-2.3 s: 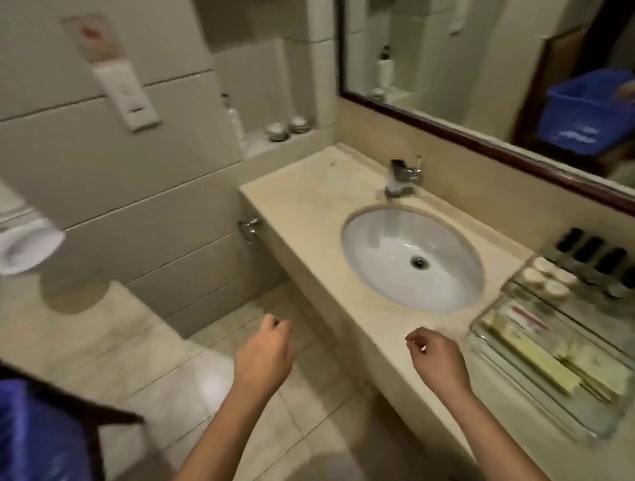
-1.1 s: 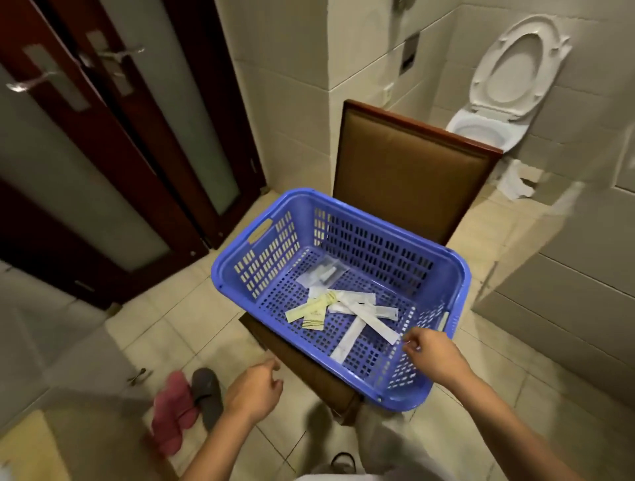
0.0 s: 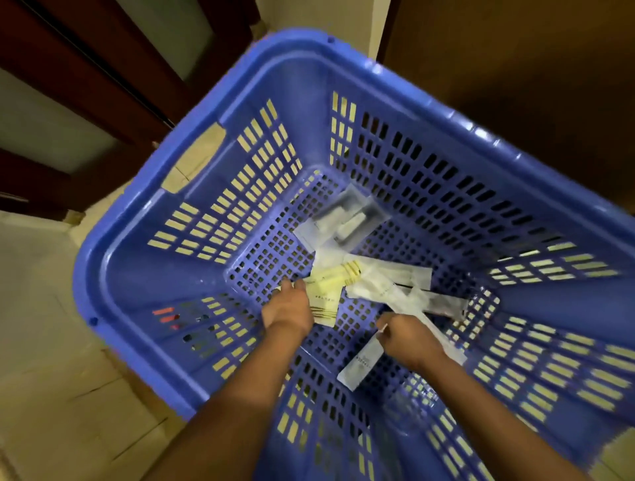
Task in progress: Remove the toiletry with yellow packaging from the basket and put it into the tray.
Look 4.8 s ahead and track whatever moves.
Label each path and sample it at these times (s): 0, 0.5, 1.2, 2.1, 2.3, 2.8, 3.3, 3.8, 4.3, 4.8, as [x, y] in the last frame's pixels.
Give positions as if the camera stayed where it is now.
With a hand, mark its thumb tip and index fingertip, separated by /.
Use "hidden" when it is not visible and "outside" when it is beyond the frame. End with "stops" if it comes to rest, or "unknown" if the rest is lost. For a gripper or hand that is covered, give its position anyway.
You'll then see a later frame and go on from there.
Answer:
long yellow toiletry packet: [325, 280] [328, 277] [343, 283] [407, 318] [403, 320] [413, 325] outside hidden hidden hidden
small yellow toiletry sachet: [324, 305] [324, 305] [324, 305] [324, 295] [325, 298] [342, 301] hidden hidden hidden hidden
white strip toiletry packet: [409, 309] [409, 309] [392, 296] [430, 350] [430, 353] [453, 384] [453, 384] [453, 384] hidden hidden
left hand: [299, 305]/[295, 276] [306, 301]/[307, 270] [332, 295]/[325, 291] [333, 297]/[301, 289] [336, 300]/[310, 295] [353, 303]/[346, 290] unknown
right hand: [380, 328]/[380, 329] [378, 332]/[377, 332] [400, 289]/[393, 294] [407, 292]/[406, 288] [401, 294]/[400, 290] [425, 295]/[417, 287] unknown

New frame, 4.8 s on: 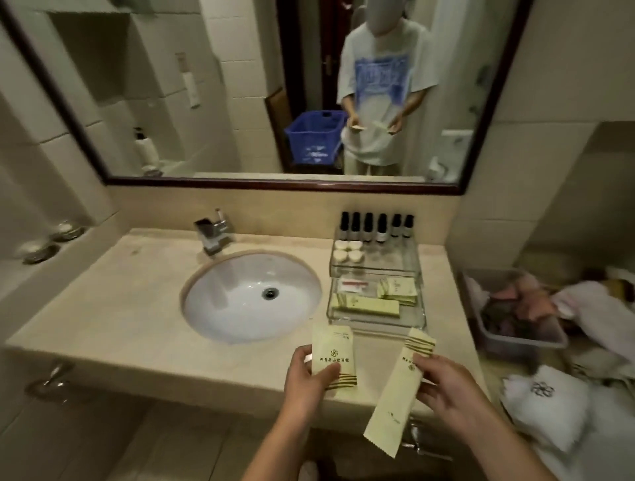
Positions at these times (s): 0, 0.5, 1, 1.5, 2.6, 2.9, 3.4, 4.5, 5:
long yellow toiletry packet: [400, 394] [394, 299] [394, 312] [409, 303] [420, 313] [430, 308] [422, 271] [422, 270] [385, 296]
small yellow toiletry sachet: [333, 356] [356, 291] [361, 302] [370, 322] [393, 287] [398, 299] [396, 283] stops
left hand: [336, 369]/[325, 351] [355, 291]/[349, 274] [359, 301]/[358, 295] [366, 321]/[368, 317] [391, 292]/[388, 286] [390, 296]/[395, 291] [379, 278]/[375, 274] [380, 269]/[381, 269] [379, 307]/[379, 300]
right hand: [410, 361]/[406, 358] [410, 287]/[406, 284] [409, 302]/[409, 304] [419, 291]/[414, 288] [403, 293]/[405, 289] [415, 292]/[417, 286] [412, 281]/[416, 278] [407, 267]/[414, 277] [386, 289]/[384, 286]

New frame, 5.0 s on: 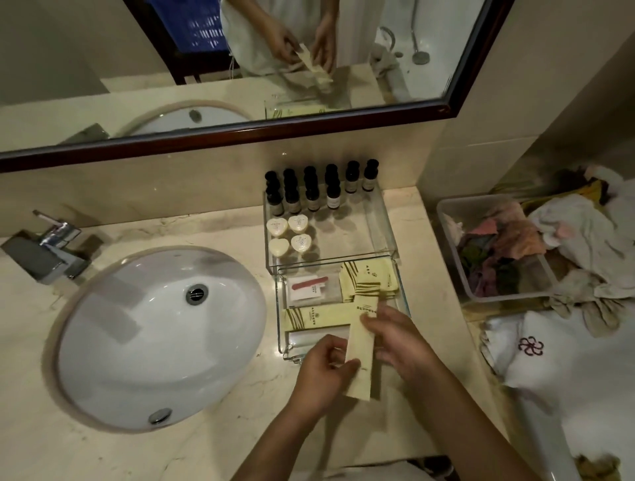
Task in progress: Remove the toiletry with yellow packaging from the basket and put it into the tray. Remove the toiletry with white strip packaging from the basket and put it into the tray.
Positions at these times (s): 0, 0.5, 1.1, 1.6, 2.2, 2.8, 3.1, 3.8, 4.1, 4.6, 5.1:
long yellow toiletry packet: [362, 342] [344, 347] [333, 314] [337, 314] [338, 313] [339, 313] [337, 314] [329, 323] [329, 323] hidden hidden
left hand: [356, 358]/[355, 350] [300, 323]/[298, 318] [295, 313]/[285, 305] [296, 331]/[297, 314] [294, 320]/[294, 302] [298, 318]/[300, 301] [297, 317]/[299, 300] [258, 347]/[260, 323] outside unknown
right hand: [360, 318]/[355, 307] [363, 341]/[343, 332] [370, 306]/[373, 305] [371, 312]/[377, 309] [373, 304]/[370, 308] [374, 318]/[373, 309] [374, 319]/[371, 311] [354, 316]/[356, 319] [184, 476]/[195, 458] unknown

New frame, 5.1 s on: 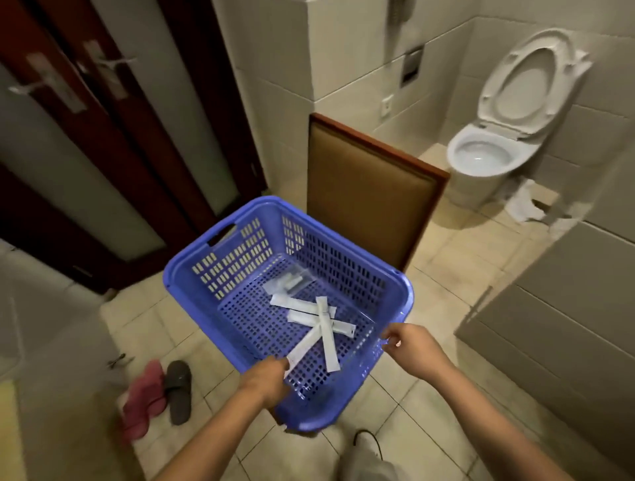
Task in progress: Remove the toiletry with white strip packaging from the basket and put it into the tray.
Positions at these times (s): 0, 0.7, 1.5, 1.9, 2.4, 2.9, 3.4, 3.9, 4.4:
white strip toiletry packet: [306, 344] [306, 344] [309, 342] [311, 326] [333, 252] [431, 228] [561, 363] outside hidden
white strip toiletry packet: [326, 333] [326, 333] [327, 338] [328, 318] [360, 255] [497, 224] outside hidden hidden
left hand: [290, 381]/[286, 370] [290, 334]/[285, 333] [308, 338]/[305, 341] [313, 320]/[314, 321] [341, 242]/[339, 240] [412, 239]/[456, 211] [530, 341]/[615, 356] outside unknown
right hand: [389, 344]/[380, 340] [349, 311]/[346, 315] [321, 334]/[328, 337] [322, 314]/[327, 316] [352, 257]/[356, 255] [495, 216]/[491, 216] outside unknown

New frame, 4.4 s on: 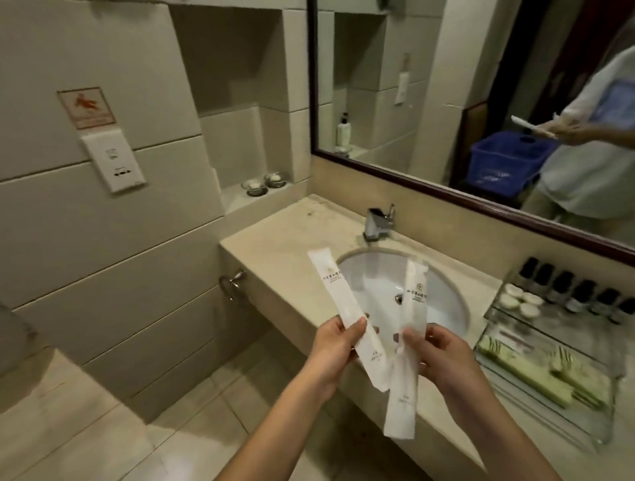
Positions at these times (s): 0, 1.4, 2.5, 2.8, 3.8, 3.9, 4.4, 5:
white strip toiletry packet: [350, 317] [506, 352] [534, 379] [540, 388] [530, 383] [530, 382] [529, 381] [524, 376]
white strip toiletry packet: [409, 347] [578, 385] [620, 446] [623, 455] [583, 408] [578, 407] [576, 411] [531, 381]
left hand: [364, 319]/[372, 323] [510, 359]/[507, 355] [550, 395]/[542, 392] [564, 404]/[561, 402] [474, 349]/[472, 355] [475, 349]/[472, 352] [493, 353]/[486, 352] [520, 351]/[519, 353]
right hand: [402, 325]/[395, 329] [582, 369]/[580, 365] [596, 413]/[603, 409] [597, 417]/[608, 422] [584, 409]/[594, 410] [581, 409]/[590, 410] [583, 409]/[588, 413] [547, 383]/[535, 371]

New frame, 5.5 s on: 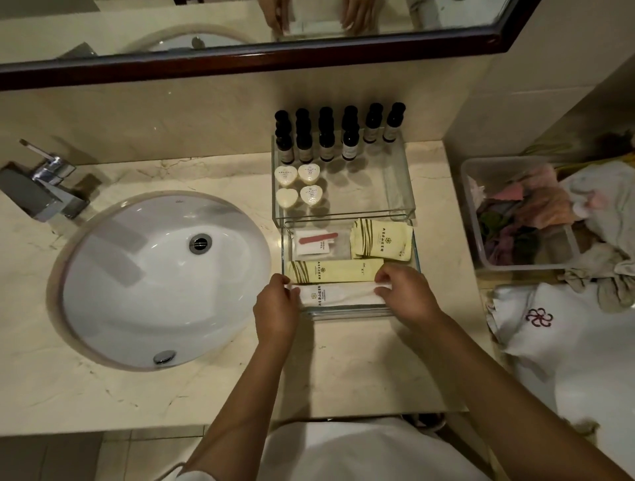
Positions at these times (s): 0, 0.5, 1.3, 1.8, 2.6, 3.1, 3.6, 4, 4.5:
small yellow toiletry sachet: [382, 240] [382, 240] [380, 237] [384, 235] [394, 270] hidden hidden hidden hidden
white strip toiletry packet: [337, 295] [347, 294] [364, 294] [364, 294] [364, 294] hidden hidden hidden hidden
left hand: [291, 285]/[287, 281] [316, 295]/[309, 288] [361, 228]/[350, 228] [351, 224]/[349, 232] [157, 366]/[161, 377] outside outside outside outside
right hand: [374, 286]/[376, 276] [378, 290]/[380, 283] [403, 262]/[398, 228] [395, 256]/[394, 221] [283, 291]/[275, 246] outside outside outside outside

